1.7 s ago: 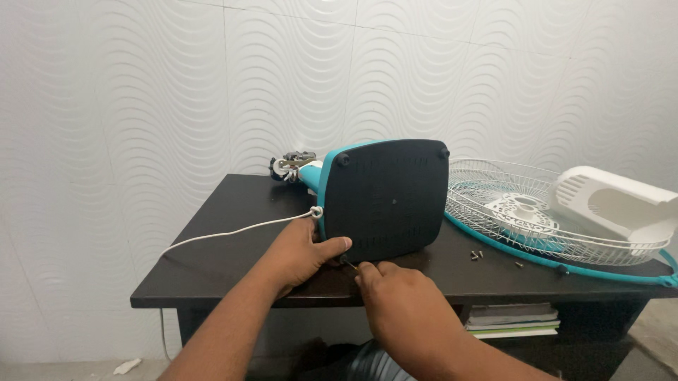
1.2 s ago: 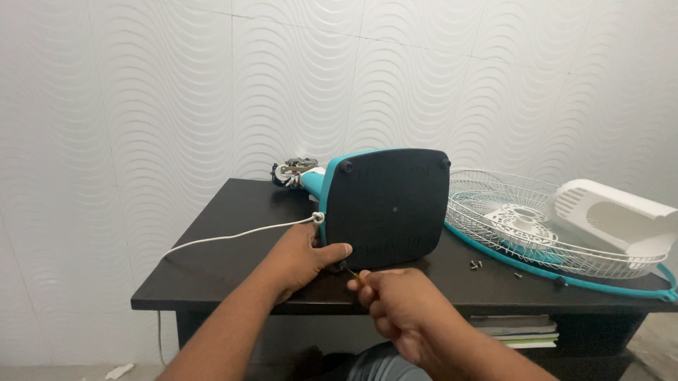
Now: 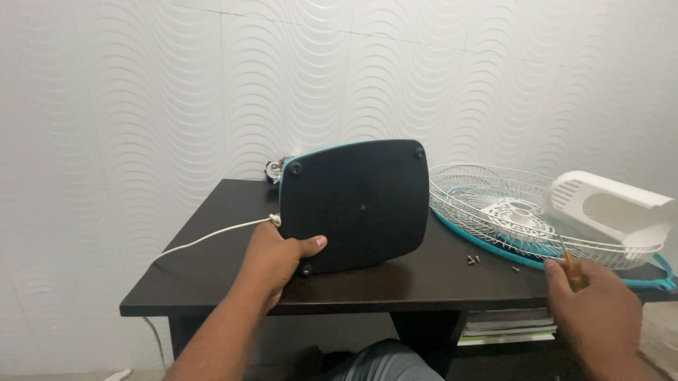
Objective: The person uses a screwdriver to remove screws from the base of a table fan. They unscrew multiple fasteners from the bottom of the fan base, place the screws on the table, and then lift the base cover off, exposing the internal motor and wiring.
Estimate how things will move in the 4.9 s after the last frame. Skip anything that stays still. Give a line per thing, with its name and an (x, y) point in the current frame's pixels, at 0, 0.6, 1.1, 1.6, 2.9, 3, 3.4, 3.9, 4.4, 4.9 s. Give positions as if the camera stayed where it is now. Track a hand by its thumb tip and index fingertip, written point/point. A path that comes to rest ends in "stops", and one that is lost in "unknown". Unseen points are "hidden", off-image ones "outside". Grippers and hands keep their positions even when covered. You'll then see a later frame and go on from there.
yellow-handled screwdriver: (570, 265) (588, 267) (573, 275) (457, 237) (430, 249) (430, 249) (431, 249) (440, 239) stops
right hand: (550, 266)/(567, 276) (562, 279)/(574, 280) (551, 284)/(561, 284) (436, 242)/(435, 238) (403, 275)/(411, 270) (402, 274)/(408, 268) (401, 271)/(411, 273) (418, 245)/(431, 265) (429, 237)/(429, 258) (430, 241)/(422, 255)

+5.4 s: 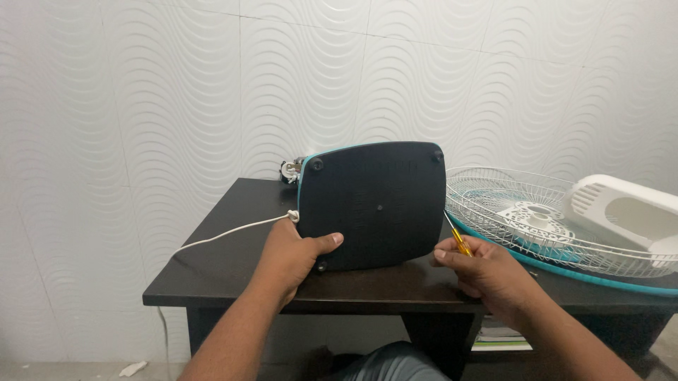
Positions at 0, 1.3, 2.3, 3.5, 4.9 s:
teal table fan body with black base: (373, 206) (372, 206) (361, 209) (357, 208) (340, 191)
yellow-handled screwdriver: (459, 240) (456, 237) (451, 246) (444, 251) (434, 228)
small black rubber foot with screw: hidden (440, 252) (431, 255) (421, 261) (413, 237)
left hand: (341, 238)/(319, 225) (340, 239)/(319, 227) (322, 197)/(298, 220) (319, 194)/(273, 216) (286, 191)/(282, 198)
right hand: (436, 248)/(436, 252) (444, 239)/(441, 255) (440, 255)/(435, 260) (422, 266)/(426, 269) (415, 238)/(416, 246)

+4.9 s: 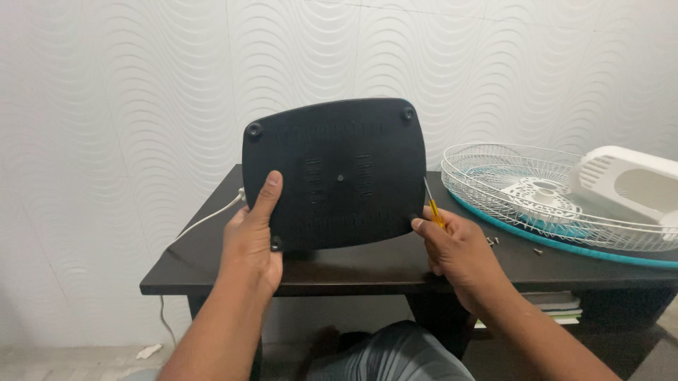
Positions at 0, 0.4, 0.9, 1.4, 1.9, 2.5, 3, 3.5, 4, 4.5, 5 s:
teal table fan body with black base: (336, 176) (323, 167) (363, 151) (373, 152) (379, 149) stops
yellow-handled screwdriver: (434, 210) (425, 208) (438, 208) (443, 214) (459, 248) (471, 250) (466, 250) (449, 239) (458, 237) (463, 237) (465, 246)
small black rubber foot with screw: (413, 220) (398, 221) (409, 224) (420, 227) (424, 228) (424, 228) (421, 227) (422, 228) (421, 231) stops
left hand: (279, 177)/(278, 186) (386, 218)/(381, 208) (415, 212)/(414, 213) (416, 218)/(416, 218) (420, 223)/(409, 214) (419, 223)/(409, 216) (416, 223)/(403, 214) (416, 224)/(406, 220) (417, 224)/(409, 219) (416, 226)/(406, 220) (416, 227)/(402, 218)
right hand: (415, 221)/(417, 229) (403, 216)/(402, 224) (427, 218)/(415, 226) (430, 219)/(419, 226) (473, 246)/(454, 261) (464, 257)/(469, 239) (459, 259)/(460, 237) (459, 243)/(468, 251) (463, 239)/(481, 255) (474, 243)/(493, 256) (465, 253)/(482, 266)

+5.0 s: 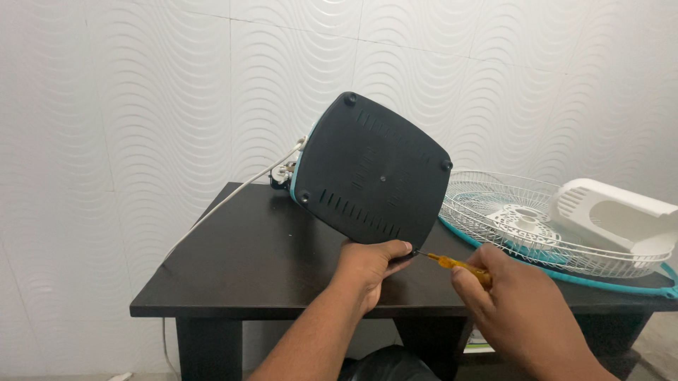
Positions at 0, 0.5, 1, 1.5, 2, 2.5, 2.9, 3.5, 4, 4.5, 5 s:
yellow-handled screwdriver: (457, 266) (457, 264) (456, 261) (449, 259) (455, 257) (453, 262) (446, 261) (445, 269) (440, 268) (449, 264) (447, 266)
right hand: (456, 272)/(472, 285) (457, 264)/(474, 262) (463, 273)/(479, 265) (455, 261)/(470, 270) (463, 260)/(474, 266) (454, 273)/(468, 263) (445, 258)/(460, 272) (451, 283)/(458, 278) (445, 268)/(452, 284) (451, 275)/(446, 256) (441, 277)/(445, 263)

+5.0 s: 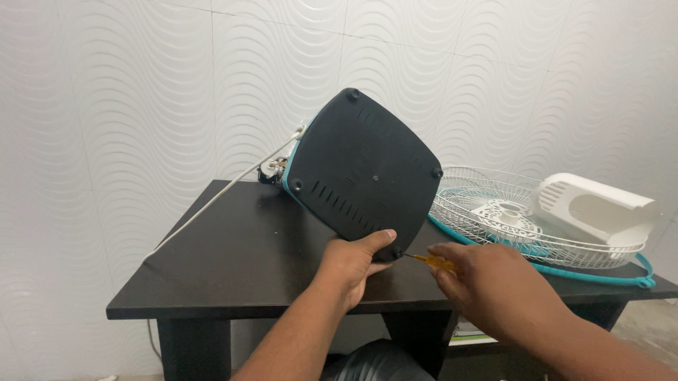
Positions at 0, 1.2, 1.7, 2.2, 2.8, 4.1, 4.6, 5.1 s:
yellow-handled screwdriver: (436, 262) (422, 266) (417, 265) (417, 260) (412, 262) (420, 263) (423, 275) (511, 271)
right hand: (431, 273)/(435, 259) (426, 268)/(424, 287) (426, 289)/(418, 263) (420, 270)/(420, 278) (410, 275)/(419, 275) (423, 258)/(413, 275) (432, 271)/(412, 290) (508, 283)/(519, 276)

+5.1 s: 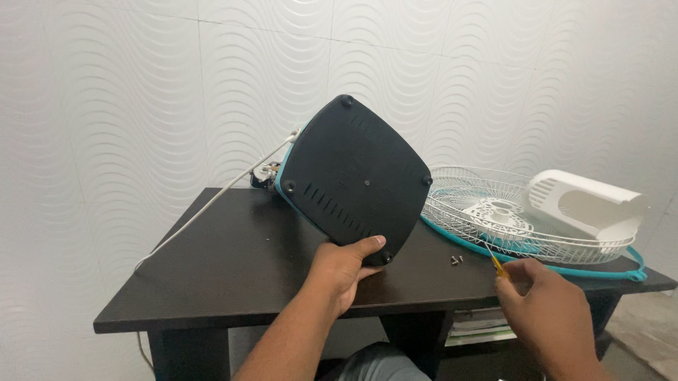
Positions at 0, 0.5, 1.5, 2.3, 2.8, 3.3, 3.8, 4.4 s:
teal table fan body with black base: (356, 179) (357, 176) (357, 180) (348, 174) (340, 197) (332, 217) (332, 221) (336, 222)
yellow-handled screwdriver: (500, 269) (526, 266) (522, 268) (537, 271) stops
left hand: (381, 240)/(369, 239) (383, 236)/(373, 235) (383, 238)/(371, 237) (382, 230)/(378, 225) (352, 230)/(344, 260) (351, 165)/(316, 119) (326, 217)/(308, 160) (329, 217)/(312, 156)
right hand: (501, 280)/(512, 273) (536, 281)/(539, 269) (527, 268)/(539, 263) (390, 204)/(374, 208) (380, 216)/(370, 209) (377, 225)/(375, 215) (373, 230)/(378, 212) (375, 237)/(388, 211)

